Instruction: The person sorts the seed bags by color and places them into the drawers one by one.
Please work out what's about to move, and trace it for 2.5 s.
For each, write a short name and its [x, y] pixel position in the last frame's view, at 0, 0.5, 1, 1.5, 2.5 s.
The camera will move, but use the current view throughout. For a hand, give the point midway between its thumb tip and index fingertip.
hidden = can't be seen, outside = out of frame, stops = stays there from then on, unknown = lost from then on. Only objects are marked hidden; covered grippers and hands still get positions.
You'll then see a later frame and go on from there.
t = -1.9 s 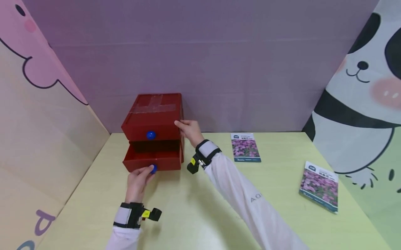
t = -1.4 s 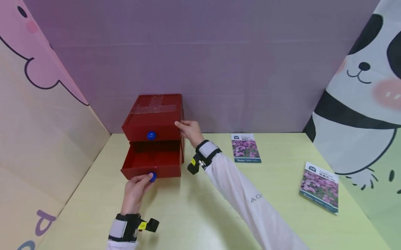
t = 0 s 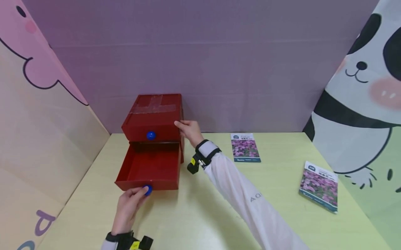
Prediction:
left hand: [147, 188] [147, 187] [146, 187] [137, 179] [181, 138]
right hand: [178, 122] [178, 122] [178, 122] [184, 117] [205, 117]

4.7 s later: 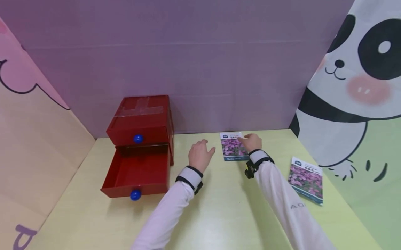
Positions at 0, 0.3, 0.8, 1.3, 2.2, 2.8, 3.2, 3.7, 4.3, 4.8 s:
left hand: [211, 145] [213, 147] [214, 149] [217, 151] [218, 154] [221, 151] [223, 150] [221, 154] [223, 159] [222, 159]
right hand: [243, 138] [245, 141] [248, 146] [251, 149] [251, 150] [251, 150] [248, 151] unknown

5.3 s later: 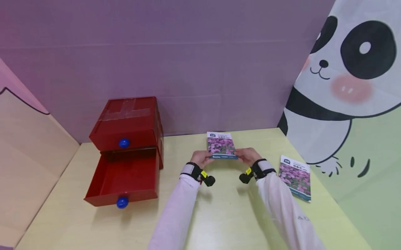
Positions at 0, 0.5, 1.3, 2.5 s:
pink flower seed bag: [221, 145] [221, 138] [220, 126] [193, 122]
left hand: [214, 153] [212, 147] [211, 136] [187, 135]
right hand: [235, 152] [236, 145] [238, 133] [218, 125]

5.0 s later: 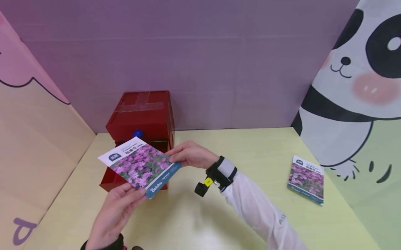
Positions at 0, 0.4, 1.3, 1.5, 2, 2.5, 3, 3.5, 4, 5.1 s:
pink flower seed bag: hidden [138, 169] [143, 167] [143, 165] [143, 160] [141, 157] [140, 158] [140, 157] [140, 157] [141, 161]

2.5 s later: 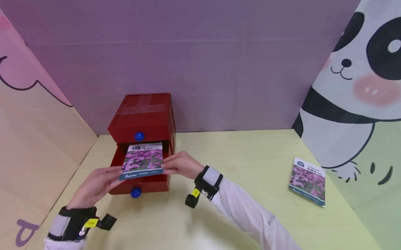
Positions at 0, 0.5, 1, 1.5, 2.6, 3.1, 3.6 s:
left hand: [124, 169] [122, 168] [126, 167] [127, 162] [129, 161] [123, 155] [129, 148]
right hand: [163, 163] [159, 166] [157, 164] [158, 158] [155, 156] [155, 149] [161, 146]

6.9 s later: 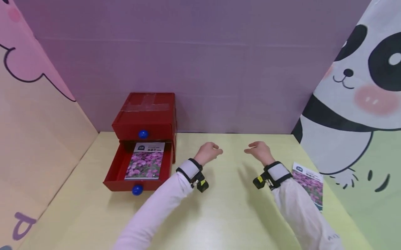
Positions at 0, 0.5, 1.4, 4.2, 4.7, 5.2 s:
left hand: [222, 150] [232, 156] [246, 162] [284, 181] [290, 186] [287, 189]
right hand: [248, 148] [257, 152] [281, 158] [322, 194] [319, 195] [316, 196]

